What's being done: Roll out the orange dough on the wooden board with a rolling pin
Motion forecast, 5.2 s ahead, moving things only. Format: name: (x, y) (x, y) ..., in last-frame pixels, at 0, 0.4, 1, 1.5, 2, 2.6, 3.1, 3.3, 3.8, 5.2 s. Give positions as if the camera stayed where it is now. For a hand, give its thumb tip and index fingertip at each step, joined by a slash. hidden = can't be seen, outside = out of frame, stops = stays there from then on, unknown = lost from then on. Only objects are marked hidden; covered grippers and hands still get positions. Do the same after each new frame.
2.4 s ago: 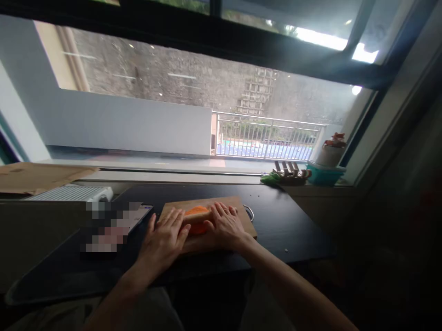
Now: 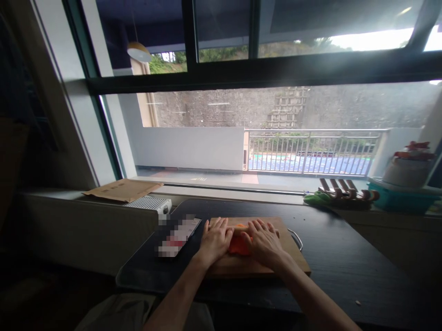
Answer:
wooden rolling pin: (240, 232) (241, 228) (233, 224) (238, 235) (244, 242) (246, 247) (241, 239) (247, 246) (241, 236) (247, 235)
left hand: (231, 228)/(229, 221) (234, 230)/(231, 221) (217, 234)/(220, 226) (221, 248)/(227, 236) (227, 259)/(235, 245) (232, 264)/(237, 250) (227, 258)/(229, 248) (234, 266)/(237, 253) (227, 255)/(229, 246) (222, 240)/(226, 229)
right hand: (244, 233)/(247, 223) (245, 225)/(246, 220) (229, 214)/(231, 217) (240, 230)/(238, 229) (250, 236)/(248, 226) (250, 230)/(250, 220) (235, 220)/(239, 213) (249, 230)/(252, 220) (233, 218)/(237, 212) (243, 222)/(244, 218)

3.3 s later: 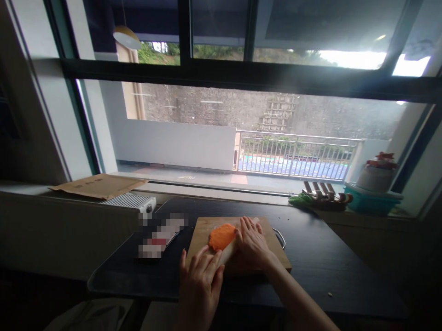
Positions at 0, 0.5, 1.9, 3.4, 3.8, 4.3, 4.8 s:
wooden rolling pin: (233, 246) (228, 236) (234, 235) (236, 235) (240, 234) (236, 238) (224, 243)
left hand: (219, 266)/(223, 253) (213, 255)/(215, 246) (208, 240)/(213, 229) (224, 222)/(223, 223) (231, 219)/(231, 217) (236, 224)/(232, 217) (224, 228)/(221, 221)
right hand: (236, 230)/(239, 220) (220, 218)/(225, 212) (230, 222)/(231, 219) (253, 236)/(250, 228) (255, 248)/(249, 236) (256, 259)/(246, 245) (242, 282)/(230, 257)

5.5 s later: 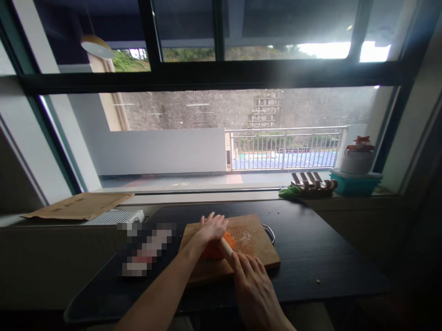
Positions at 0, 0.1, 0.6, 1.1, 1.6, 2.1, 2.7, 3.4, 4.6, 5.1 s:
wooden rolling pin: (223, 245) (216, 248) (229, 244) (209, 255) (227, 244) (222, 242) (219, 249) (220, 247) (224, 246) (224, 251)
left hand: (226, 226)/(225, 220) (215, 228)/(216, 223) (236, 225)/(232, 217) (204, 234)/(204, 226) (230, 225)/(227, 220) (212, 228)/(210, 224) (210, 242)/(207, 230) (210, 240)/(208, 230) (218, 232)/(213, 225) (216, 238)/(212, 231)
right hand: (242, 278)/(229, 254) (237, 283)/(223, 258) (247, 271)/(237, 252) (228, 287)/(218, 266) (249, 268)/(236, 250) (240, 249)/(234, 245) (233, 261)/(232, 244) (232, 251)/(233, 238) (229, 222)/(230, 222) (227, 231)/(228, 227)

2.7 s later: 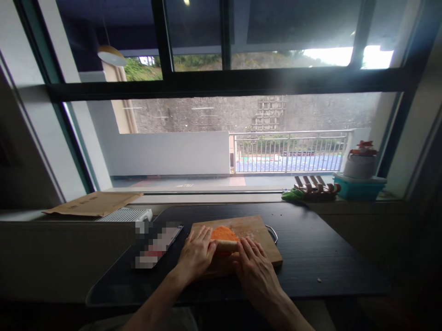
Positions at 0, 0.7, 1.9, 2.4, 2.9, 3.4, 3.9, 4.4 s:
wooden rolling pin: (224, 246) (225, 244) (229, 243) (229, 248) (229, 235) (229, 243) (229, 244) (229, 236)
left hand: (215, 239)/(213, 229) (216, 238)/(214, 228) (223, 230)/(218, 224) (221, 236)/(217, 229) (225, 219)/(220, 219) (223, 227)/(220, 224) (223, 229)/(219, 222) (225, 220)/(220, 217)
right hand: (237, 257)/(236, 241) (237, 248)/(237, 236) (233, 221)/(234, 222) (232, 229)/(232, 226) (234, 213)/(236, 217) (232, 225)/(235, 225) (233, 227)/(235, 224) (233, 217)/(237, 219)

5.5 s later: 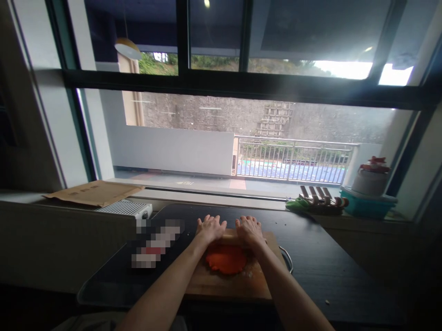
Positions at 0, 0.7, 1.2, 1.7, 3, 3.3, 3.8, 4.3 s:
wooden rolling pin: (231, 239) (231, 235) (229, 252) (229, 237) (248, 236) (249, 237) (251, 237) (239, 246)
orange dough: (227, 259) (227, 259) (227, 259) (227, 259) (225, 254) (229, 254) (229, 244) (227, 258)
left hand: (224, 225)/(220, 219) (223, 221)/(219, 215) (222, 242)/(219, 233) (225, 226)/(220, 222) (237, 235)/(233, 235) (235, 246)/(234, 243) (227, 232)/(223, 223) (208, 246)/(208, 231)
right hand: (237, 220)/(240, 222) (237, 214)/(240, 217) (237, 245)/(237, 239) (235, 222)/(237, 227) (256, 243)/(255, 244) (256, 243)/(255, 244) (256, 244)/(256, 244) (251, 253)/(249, 253)

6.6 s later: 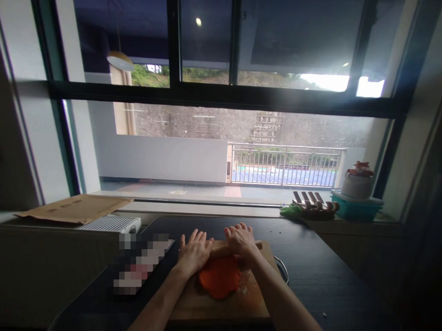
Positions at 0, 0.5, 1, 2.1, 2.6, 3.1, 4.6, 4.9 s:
wooden rolling pin: (222, 248) (223, 263) (224, 260) (225, 255) (224, 263) (224, 246) (222, 242) (224, 262)
left hand: (211, 240)/(209, 234) (210, 268)/(208, 249) (209, 265)/(210, 249) (212, 253)/(208, 238) (209, 277)/(207, 254) (216, 236)/(215, 235) (208, 244)/(207, 236) (204, 288)/(205, 262)
right hand: (225, 229)/(228, 234) (236, 258)/(235, 248) (237, 261)/(236, 249) (236, 250)/(238, 240) (239, 279)/(239, 256) (234, 237)/(237, 236) (226, 233)/(232, 237) (230, 261)/(233, 245)

